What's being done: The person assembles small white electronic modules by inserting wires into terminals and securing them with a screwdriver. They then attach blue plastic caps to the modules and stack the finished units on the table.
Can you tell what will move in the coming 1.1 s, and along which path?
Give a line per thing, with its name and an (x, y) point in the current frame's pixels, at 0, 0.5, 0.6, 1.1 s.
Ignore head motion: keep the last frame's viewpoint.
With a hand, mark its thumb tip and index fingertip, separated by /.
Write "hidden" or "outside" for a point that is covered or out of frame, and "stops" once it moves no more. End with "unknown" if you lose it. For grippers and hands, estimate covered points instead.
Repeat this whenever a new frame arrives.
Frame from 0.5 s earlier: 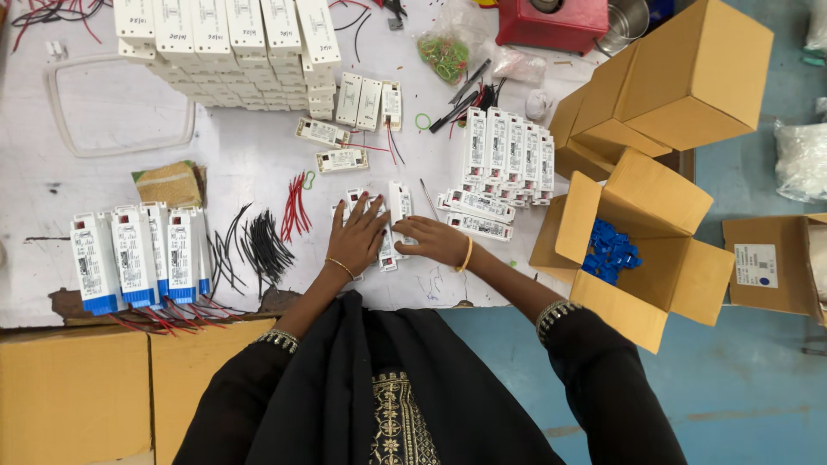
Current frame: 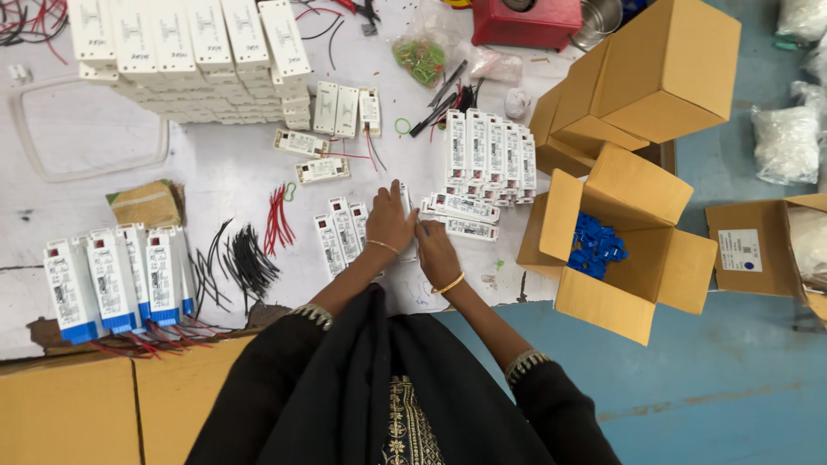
white electronic module: (402, 214) (406, 223) (419, 221) (416, 212)
left hand: (412, 213)/(393, 181) (395, 199)/(393, 183) (393, 195)/(391, 183) (425, 219)/(405, 180)
right hand: (424, 240)/(417, 223) (555, 219)/(575, 205) (498, 218)/(509, 199) (462, 215)/(470, 195)

